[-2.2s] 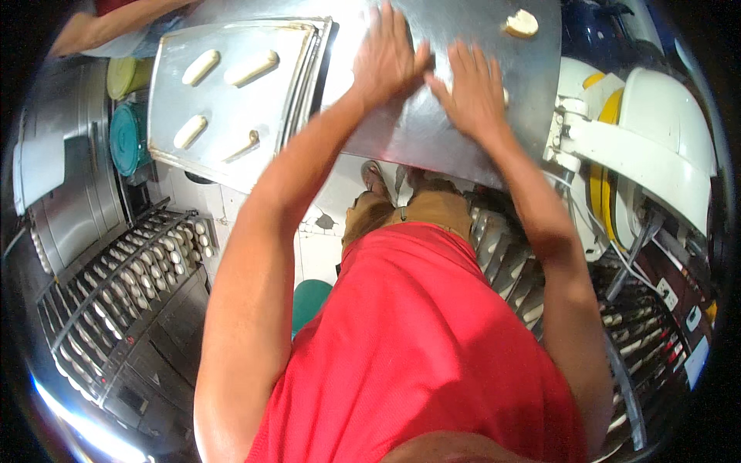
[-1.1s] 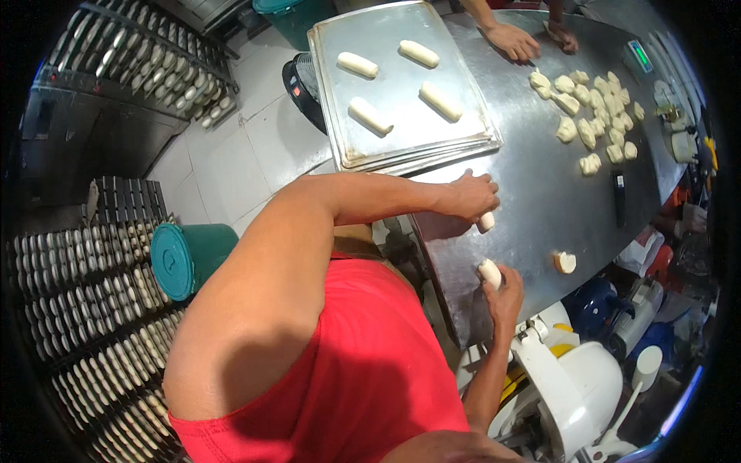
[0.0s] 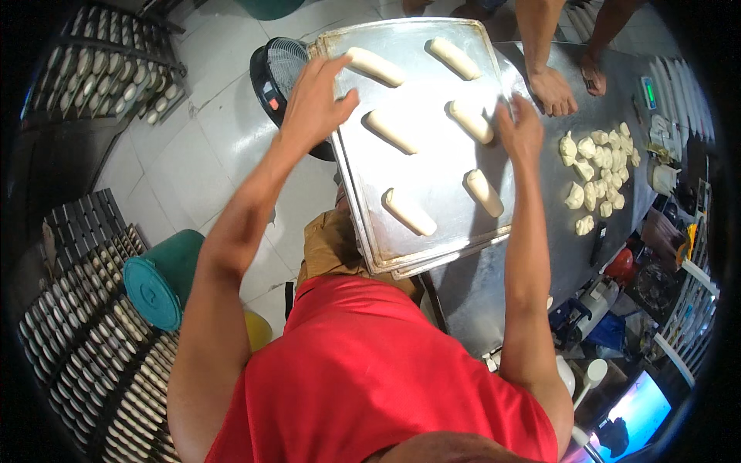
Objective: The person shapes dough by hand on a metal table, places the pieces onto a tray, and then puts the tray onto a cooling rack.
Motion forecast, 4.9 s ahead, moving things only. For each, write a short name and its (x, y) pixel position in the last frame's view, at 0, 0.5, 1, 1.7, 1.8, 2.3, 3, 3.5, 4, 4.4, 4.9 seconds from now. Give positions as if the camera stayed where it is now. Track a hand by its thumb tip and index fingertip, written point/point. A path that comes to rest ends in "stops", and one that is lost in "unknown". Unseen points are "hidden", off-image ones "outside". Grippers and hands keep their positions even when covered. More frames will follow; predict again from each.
metal baking tray: (423, 141) (420, 118) (408, 136) (198, 302) (191, 318) (204, 372) (282, 398) (278, 392) (274, 390) (274, 395) (267, 395)
left hand: (354, 99)/(352, 64) (375, 166)/(352, 138) (341, 187)/(339, 187) (199, 373)/(196, 348) (198, 382)/(193, 360) (230, 410)/(225, 400) (300, 407)/(297, 402) (290, 399)/(288, 394) (286, 396)/(285, 392) (287, 400)/(285, 396) (276, 399)/(276, 397)
right hand: (500, 108)/(514, 97) (513, 117)/(513, 127) (505, 126)/(496, 128) (194, 236)/(207, 228) (165, 260)/(177, 249) (158, 350)/(165, 343) (224, 363)/(214, 357) (235, 362)/(222, 356) stops

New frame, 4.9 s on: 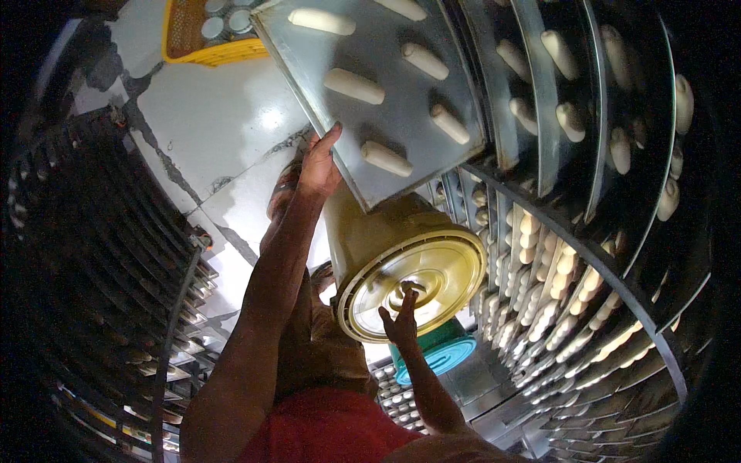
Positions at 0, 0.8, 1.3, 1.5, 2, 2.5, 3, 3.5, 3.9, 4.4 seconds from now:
metal baking tray: (380, 87) (390, 87) (431, 80) (444, 85) (455, 114) (467, 105) hidden hidden hidden hidden
left hand: (338, 126)/(342, 119) (348, 120)/(345, 109) (401, 96)/(396, 81) (417, 88)/(413, 76) (469, 80)/(470, 76) (496, 84)/(496, 81) (321, 193)/(318, 177) (288, 329)/(283, 309) (293, 371)/(297, 361) (275, 402)/(271, 396)
right hand: (378, 310)/(410, 288) (376, 312)/(408, 290) (373, 313)/(406, 292) (372, 313)/(407, 291) (371, 312)/(407, 292) (368, 312)/(405, 291) (370, 299)/(405, 279) (391, 317)/(405, 291) (367, 355)/(373, 335) (286, 392)/(282, 372)

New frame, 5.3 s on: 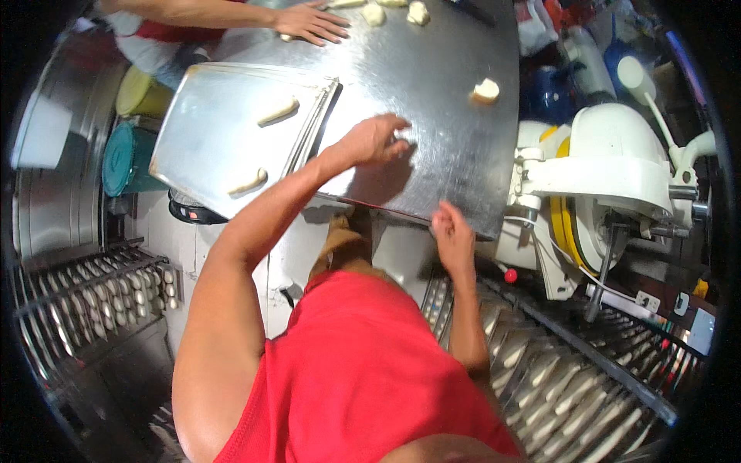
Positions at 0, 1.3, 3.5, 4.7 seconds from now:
piece of crusty bread: (485, 91) (542, 120) hidden (485, 86)
left hand: (405, 152)/(408, 132) (516, 122)/(521, 92) (400, 141)/(397, 129) (399, 164)/(400, 140)
right hand: (436, 222)/(444, 205) (532, 126)/(544, 105) (448, 119)/(455, 93) (453, 134)/(454, 107)

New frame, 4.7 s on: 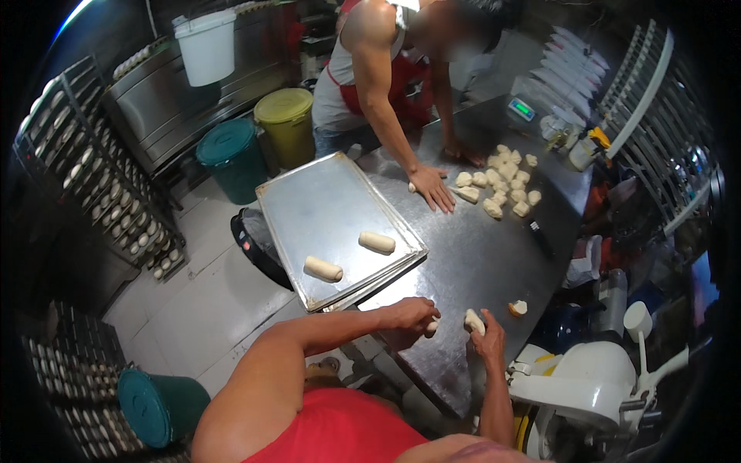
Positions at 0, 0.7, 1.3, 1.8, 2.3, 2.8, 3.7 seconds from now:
rolled dough piece: (431, 326) (408, 320) (404, 322) (400, 323) (400, 325) (407, 324) (405, 321)
rolled dough piece: (475, 323) (466, 361) (467, 358) (468, 355) (468, 347) stops
left hand: (425, 333)/(436, 317) (453, 319)/(460, 299) (438, 334)/(451, 310) (436, 331)/(446, 305) (436, 327)/(447, 304) (440, 322)/(439, 305) (434, 330)/(427, 317)
right hand: (474, 333)/(487, 314) (462, 316)/(479, 308) (451, 337)/(476, 323) (462, 338)/(478, 330) (461, 338)/(478, 331) (464, 330)/(478, 332) (458, 336)/(468, 345)

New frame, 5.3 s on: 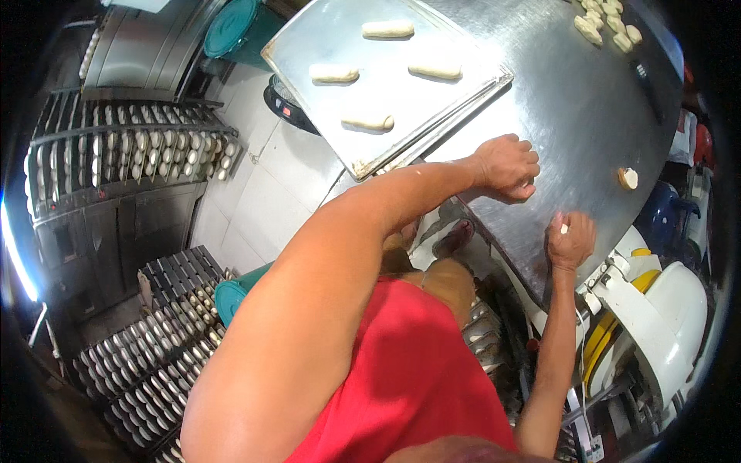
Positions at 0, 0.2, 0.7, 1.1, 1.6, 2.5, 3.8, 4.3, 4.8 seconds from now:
metal baking tray: (382, 79) (382, 79) (382, 79) (382, 79) (382, 79) (382, 79) (382, 79) (382, 79) (375, 65)
rolled dough piece: hidden hidden hidden (506, 186) (487, 189) (461, 130) (390, 135) stops
rolled dough piece: (564, 229) (552, 238) (561, 206) (552, 224) (544, 238) (553, 158) (456, 83) stops
rolled dough piece: (367, 119) (367, 119) (367, 119) (367, 119) (367, 119) (367, 119) (382, 96) (377, 89) (367, 67)
rolled dough piece: (434, 69) (434, 69) (434, 69) (434, 69) (434, 69) (434, 69) (405, 39) (409, 38) (414, 30)
left hand: (531, 191)/(521, 172) (518, 204)/(526, 171) (571, 165)/(567, 120) (528, 196)/(541, 154) (503, 218)/(515, 170) (436, 132)/(448, 110) (341, 90)/(351, 72) (338, 86)/(340, 57) (337, 118)/(317, 110)
right hand: (557, 213)/(567, 219) (538, 236)/(567, 221) (572, 181)/(595, 177) (547, 205)/(578, 192) (530, 231)/(563, 212) (546, 163)/(551, 140) (400, 41)/(399, 28) (399, 43)/(407, 13) (431, 9)/(445, 17)

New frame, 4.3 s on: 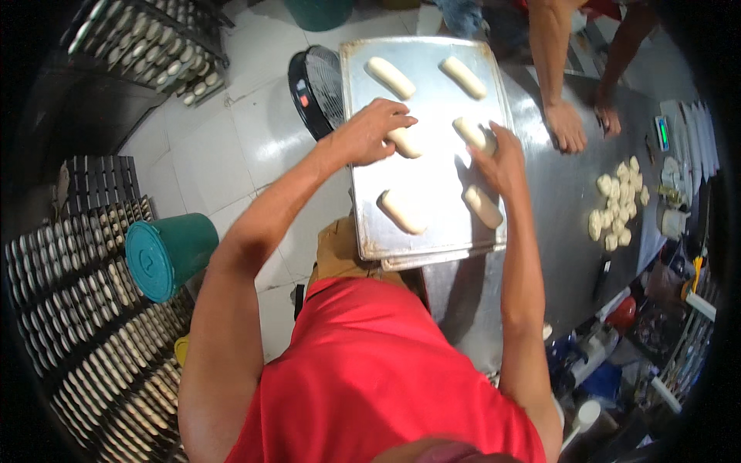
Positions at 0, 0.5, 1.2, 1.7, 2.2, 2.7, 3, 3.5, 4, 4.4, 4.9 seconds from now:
metal baking tray: (426, 148) (428, 135) (373, 163) (194, 225) (180, 366) (250, 398) (250, 408) (243, 401) (237, 399) (233, 397) (226, 395)
rolled dough piece: (404, 141) (405, 107) stops
rolled dough piece: (472, 135) (474, 116) (474, 116) (474, 116) (474, 116) (474, 116) (474, 116) (474, 116) (474, 116) (474, 116) hidden
left hand: (390, 142)/(414, 119) (363, 163)/(349, 140) (300, 182)/(301, 178) (173, 301)/(168, 283) (213, 399)/(207, 391) (272, 418)/(267, 412) (269, 414)/(264, 409) (259, 406)/(255, 401) (249, 401)/(250, 398) (243, 399)/(246, 398) (232, 397)/(235, 398)
right hand: (469, 148)/(494, 124) (509, 127)/(509, 134) (472, 132)/(475, 134) (200, 126)/(215, 106) (121, 324)/(138, 318) (204, 356)/(195, 353) (211, 348)/(202, 344) (214, 347)/(199, 341) stops

